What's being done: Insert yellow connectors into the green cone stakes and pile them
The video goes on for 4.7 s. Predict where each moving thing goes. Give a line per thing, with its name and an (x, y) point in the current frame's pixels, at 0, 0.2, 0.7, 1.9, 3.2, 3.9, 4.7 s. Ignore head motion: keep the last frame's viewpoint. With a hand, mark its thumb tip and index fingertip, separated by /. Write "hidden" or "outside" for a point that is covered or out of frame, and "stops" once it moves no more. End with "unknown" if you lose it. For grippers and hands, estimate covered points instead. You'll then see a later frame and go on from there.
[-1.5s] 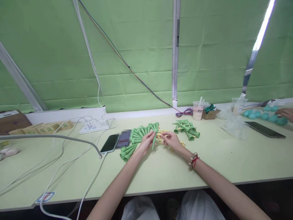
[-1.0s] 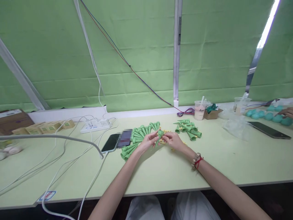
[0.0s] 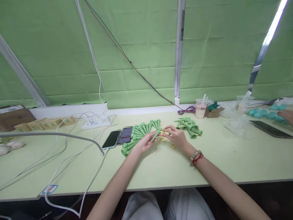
right hand: (163, 134)/(163, 131) (163, 135)/(164, 134) (164, 134)/(162, 131) (164, 129)/(163, 129) (164, 128)/(166, 136) (164, 129)/(165, 130) (164, 127)/(169, 133)

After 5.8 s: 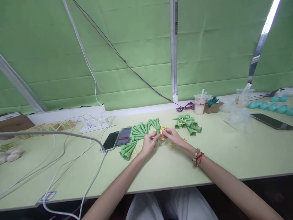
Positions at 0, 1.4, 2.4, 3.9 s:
left hand: (162, 134)/(163, 137) (163, 136)/(164, 135) (162, 135)/(163, 134) (163, 133)/(162, 129)

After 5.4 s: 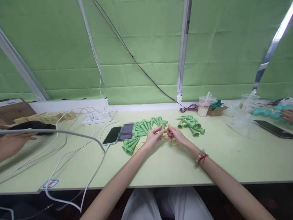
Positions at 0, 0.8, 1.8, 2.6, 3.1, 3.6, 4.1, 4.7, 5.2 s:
green paper cone: (163, 126) (164, 129) (164, 130) (152, 129) (154, 131) (155, 131) (157, 130) (160, 128) (162, 126)
small yellow connector: hidden hidden hidden hidden hidden (162, 137) (167, 125) stops
left hand: (166, 130)/(164, 126) (167, 131)/(168, 133) (168, 131)/(169, 135) (156, 124)/(155, 125) (159, 126)/(159, 129) (160, 127)/(160, 130) (161, 126)/(160, 125) (164, 129)/(163, 127) (164, 129)/(163, 127)
right hand: (167, 125)/(169, 133) (168, 130)/(170, 134) (168, 128)/(168, 134) (166, 138)/(166, 138) (164, 138)/(160, 138) (163, 136)/(161, 136) (168, 125)/(167, 124) (167, 125)/(166, 128) (168, 124)/(166, 131)

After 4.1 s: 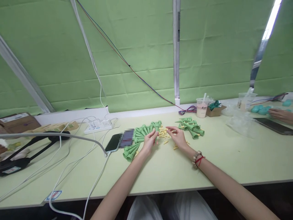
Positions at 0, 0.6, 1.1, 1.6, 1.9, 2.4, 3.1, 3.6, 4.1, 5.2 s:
green paper cone: (156, 134) (159, 133) (161, 131) (160, 132) (161, 132) (159, 132) (161, 132) (161, 132) (160, 132) (161, 137)
left hand: (160, 131)/(159, 130) (163, 133)/(162, 131) (163, 134)/(163, 131) (163, 133)/(163, 132) (163, 134)/(163, 132) (161, 133)/(162, 132) (164, 135)/(164, 134) (163, 135)/(162, 132) (163, 134)/(163, 132) (166, 138)/(167, 135)
right hand: (167, 129)/(166, 128) (166, 129)/(165, 132) (167, 128)/(166, 136) (167, 128)/(166, 133) (167, 129)/(166, 134) (164, 132)/(165, 132) (165, 133)/(167, 138) (166, 131)/(167, 135) (166, 130)/(168, 137) (165, 133)/(163, 133)

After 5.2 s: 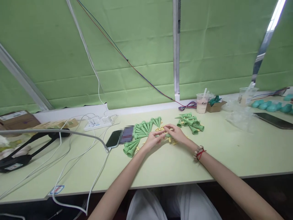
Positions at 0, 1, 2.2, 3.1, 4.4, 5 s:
left hand: (166, 134)/(166, 131) (150, 136)/(145, 129) (151, 152)/(145, 142) (133, 152)/(130, 147) (155, 122)/(160, 126) (159, 123)/(163, 126)
right hand: (165, 129)/(163, 129) (179, 127)/(181, 120) (182, 124)/(181, 120) (181, 127)/(178, 126) (171, 130)/(170, 127) (167, 134)/(165, 132)

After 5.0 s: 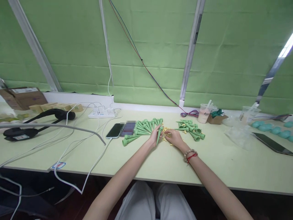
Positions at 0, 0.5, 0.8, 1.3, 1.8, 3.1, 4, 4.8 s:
small yellow connector: (166, 133) (169, 133) (169, 131) (170, 128) (168, 127) (166, 128) (166, 129) (163, 130)
right hand: (166, 136)/(164, 134) (168, 134)/(168, 134) (169, 131)/(170, 131) (169, 129)/(170, 128) (168, 128)/(168, 127) (167, 129)/(167, 128) (166, 130)/(166, 129) (164, 132)/(162, 131)

